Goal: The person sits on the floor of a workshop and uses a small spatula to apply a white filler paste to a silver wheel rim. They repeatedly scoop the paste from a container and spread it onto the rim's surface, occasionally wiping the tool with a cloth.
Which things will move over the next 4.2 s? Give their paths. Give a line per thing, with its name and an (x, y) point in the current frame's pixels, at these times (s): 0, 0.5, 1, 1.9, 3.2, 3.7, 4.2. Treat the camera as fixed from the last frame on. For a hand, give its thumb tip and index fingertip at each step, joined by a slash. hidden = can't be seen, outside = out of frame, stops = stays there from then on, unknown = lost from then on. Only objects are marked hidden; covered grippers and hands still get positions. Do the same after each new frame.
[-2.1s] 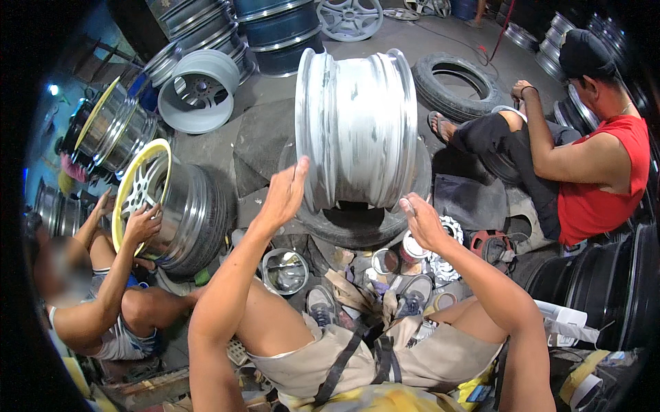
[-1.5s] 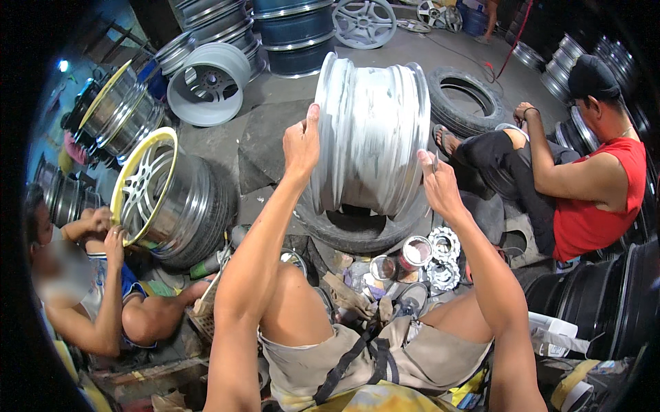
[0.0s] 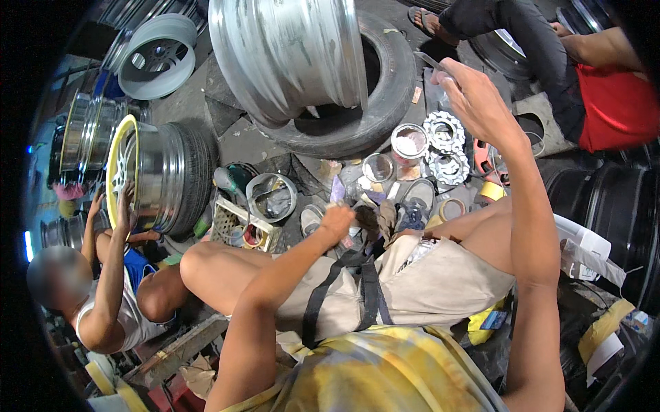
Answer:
small metal spatula: (430, 62) (427, 64) (415, 73) (352, 83) (393, 65) (367, 65) (355, 75)
wide scraper blade with filler paste: hidden hidden hidden (266, 138) (301, 67) (328, 51) (304, 43)
left hand: (343, 223)/(345, 220) (322, 176)/(311, 174) (326, 180)/(318, 177) (258, 131)/(256, 124) (285, 55)/(284, 69) (315, 31)/(314, 43) (294, 27)/(301, 39)
right hand: (442, 78)/(445, 76) (444, 82)/(439, 76) (429, 88)/(427, 80) (357, 91)/(371, 85) (410, 74)/(408, 68) (385, 77)/(382, 69) (380, 89)/(369, 78)

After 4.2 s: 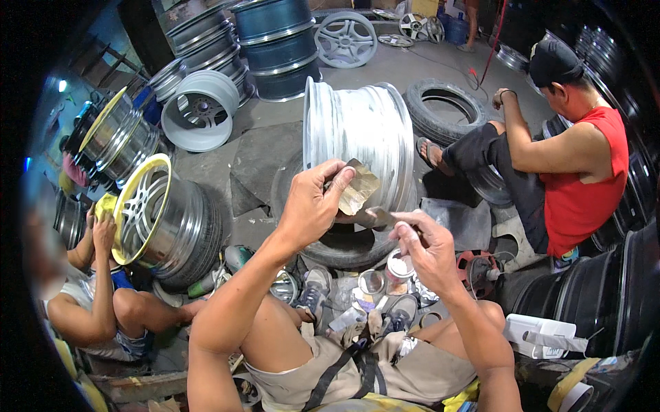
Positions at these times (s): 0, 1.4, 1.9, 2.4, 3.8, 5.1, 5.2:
small metal spatula: (384, 216) (393, 183) (373, 141) (375, 149) (376, 138) (374, 144) (373, 145)
wide scraper blade with filler paste: (357, 186) (316, 167) (327, 193) (332, 200) (334, 204) stops
left hand: (355, 173)/(354, 181) (312, 156)/(311, 161) (322, 181)/(320, 180) (325, 190)/(323, 188) (328, 193)/(325, 195) stops
right hand: (398, 229)/(392, 220) (400, 192)/(402, 191) (376, 144)/(377, 139) (380, 156)/(380, 146) (379, 143)/(377, 134) (378, 149)/(375, 140) (381, 153)/(378, 143)

